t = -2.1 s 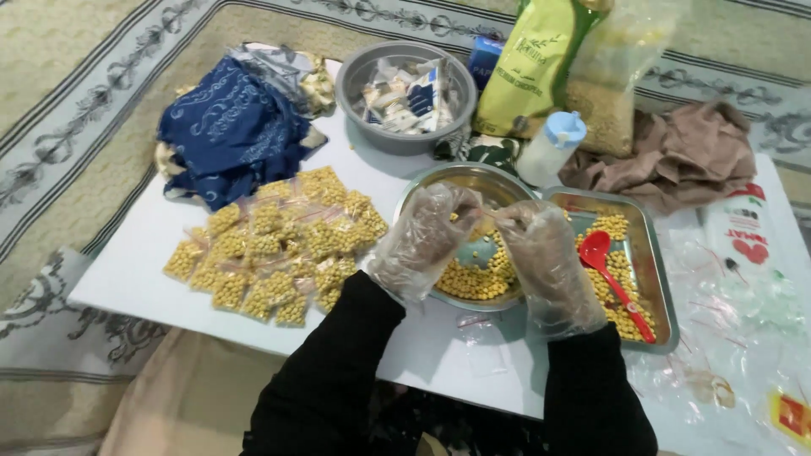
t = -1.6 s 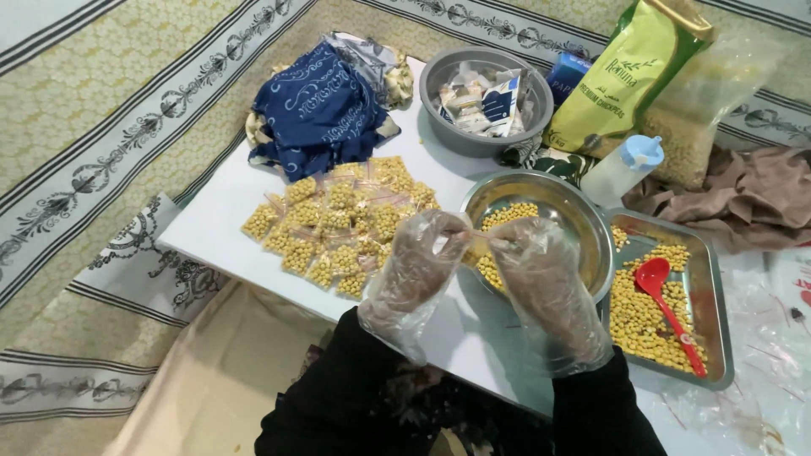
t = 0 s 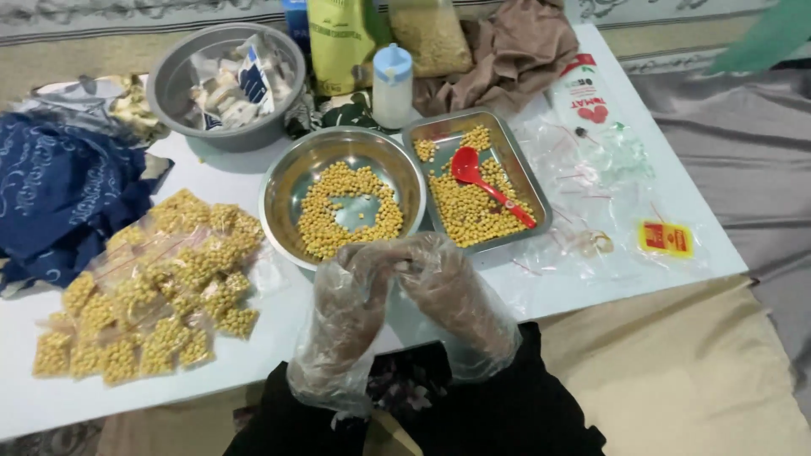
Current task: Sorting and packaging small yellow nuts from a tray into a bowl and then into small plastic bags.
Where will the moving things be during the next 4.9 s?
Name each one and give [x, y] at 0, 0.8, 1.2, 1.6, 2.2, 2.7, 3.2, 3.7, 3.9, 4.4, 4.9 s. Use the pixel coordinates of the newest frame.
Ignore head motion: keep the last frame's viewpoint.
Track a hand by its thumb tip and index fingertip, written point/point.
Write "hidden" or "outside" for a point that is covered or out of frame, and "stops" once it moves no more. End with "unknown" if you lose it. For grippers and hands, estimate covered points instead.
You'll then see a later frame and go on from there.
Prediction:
small clear zip bag: hidden [602, 199] [597, 201] [609, 187] [509, 152] [345, 184] [320, 190] [313, 184] [315, 183] [310, 187] [307, 191]
left hand: [403, 261]/[399, 256] [595, 213]/[583, 209] [559, 210]/[554, 193] [626, 186]/[610, 167] [492, 137]/[499, 144] [334, 170]/[340, 180] [326, 194]/[307, 177] [318, 183]/[309, 183] [316, 192]/[315, 175] [328, 187]/[315, 177] [318, 192]/[306, 170]
right hand: [400, 275]/[397, 256] [620, 207]/[621, 197] [607, 199]/[604, 197] [640, 149]/[668, 134] [511, 149]/[517, 139] [349, 173]/[342, 163] [338, 173]/[332, 177] [321, 168]/[314, 161] [310, 172]/[310, 163] [297, 171]/[298, 151] [307, 214]/[297, 175]

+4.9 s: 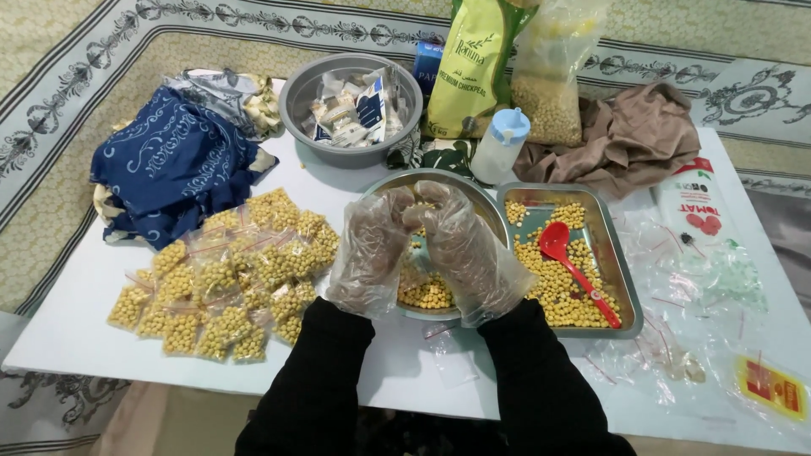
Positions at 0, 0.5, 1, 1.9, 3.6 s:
left hand: [430, 228]/[425, 204] [420, 208]/[419, 192] [435, 210]/[406, 177] [431, 218]/[418, 228] [446, 223]/[422, 221]
right hand: [407, 242]/[411, 204] [428, 228]/[414, 211] [406, 225]/[404, 215] [415, 232]/[409, 212] [444, 214]/[441, 214]

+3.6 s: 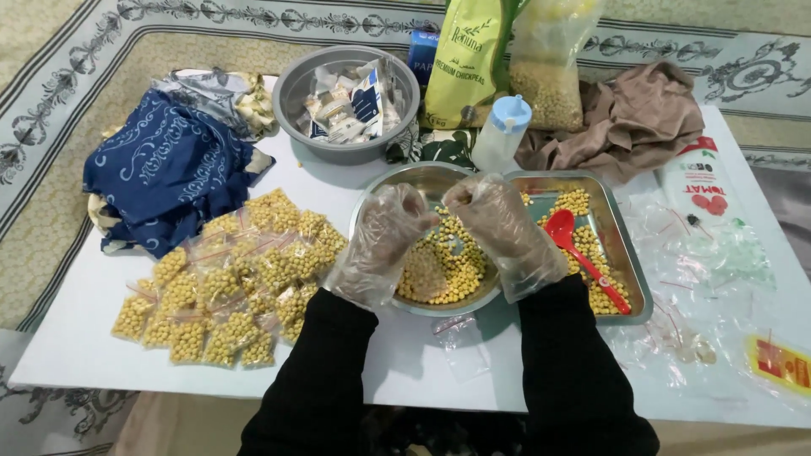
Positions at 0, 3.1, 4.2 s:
left hand: [448, 216]/[425, 215] [446, 228]/[439, 229] [428, 214]/[414, 210]
right hand: [447, 207]/[443, 207] [432, 207]/[422, 204] [489, 218]/[465, 204]

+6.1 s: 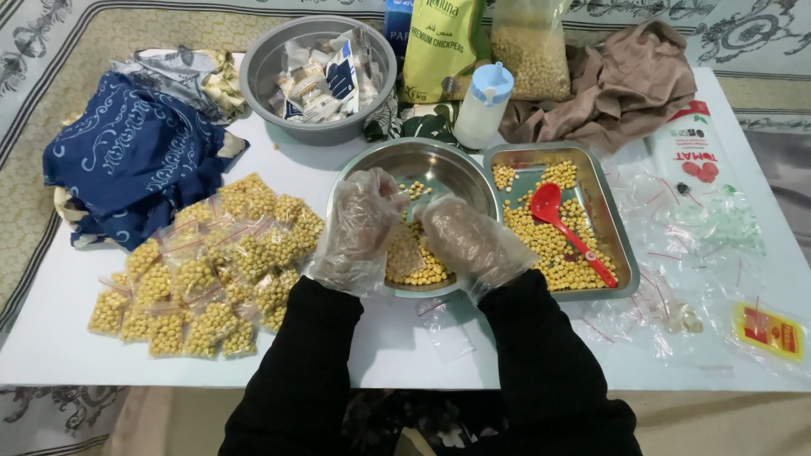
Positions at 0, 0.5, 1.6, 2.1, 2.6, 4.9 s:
small clear zip bag: [403, 218] [414, 219] [409, 221] [421, 219] [401, 216] [421, 222]
left hand: [416, 204]/[395, 198] [420, 209]/[428, 210] [409, 191]/[406, 203] [422, 224]/[416, 213] [411, 196]/[391, 190] [424, 232]/[417, 213]
right hand: [458, 211]/[431, 205] [413, 210]/[415, 210] [490, 201]/[458, 189] [422, 209]/[425, 216] [472, 207]/[440, 214] [423, 223]/[416, 215]

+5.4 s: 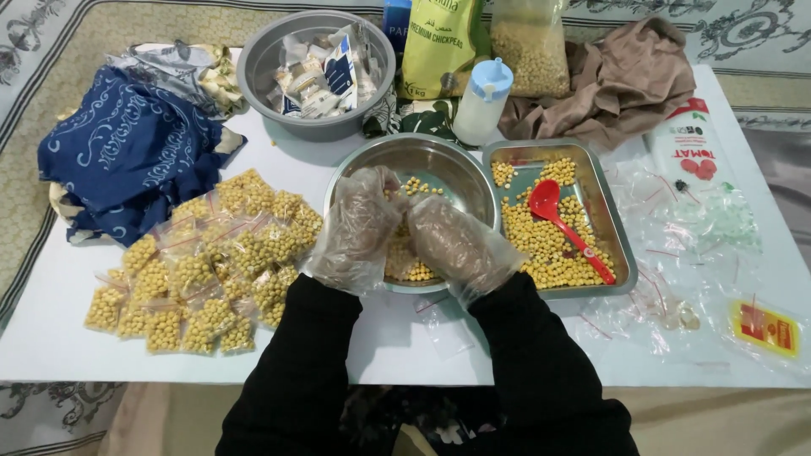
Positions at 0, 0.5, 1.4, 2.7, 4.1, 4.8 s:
small clear zip bag: [399, 215] [416, 217] [413, 216] [409, 217] [412, 196] [413, 202]
left hand: [411, 197]/[396, 189] [409, 219]/[411, 215] [427, 221]/[413, 209] [442, 256]/[432, 194] [418, 190]/[422, 188] [410, 184]/[409, 189]
right hand: [441, 207]/[416, 195] [418, 208]/[411, 201] [434, 223]/[415, 210] [415, 234]/[407, 208] [410, 188]/[415, 179] [426, 188]/[409, 169]

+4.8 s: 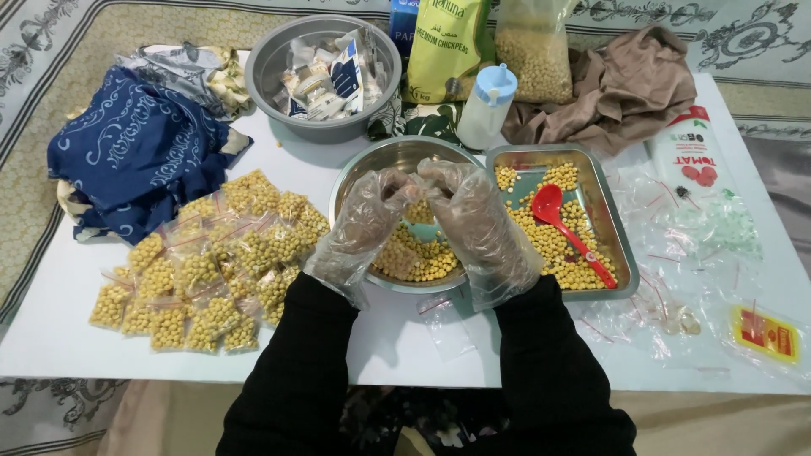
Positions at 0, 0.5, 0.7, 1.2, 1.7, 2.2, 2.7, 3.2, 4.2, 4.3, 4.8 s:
left hand: [416, 187]/[414, 192] [413, 182]/[416, 184] [412, 183]/[417, 185] [413, 188]/[417, 190] [408, 179]/[414, 181] [434, 205]/[430, 182] [417, 185]/[426, 176] [412, 187]/[415, 188] stops
right hand: [433, 191]/[416, 172] [430, 185]/[422, 162] [419, 187]/[419, 165] [424, 189]/[415, 169] [421, 188]/[411, 206] [420, 179]/[418, 193] [419, 193]/[414, 183] [408, 197]/[405, 196] [416, 198]/[406, 200] [414, 197]/[405, 200] [418, 204]/[414, 203]

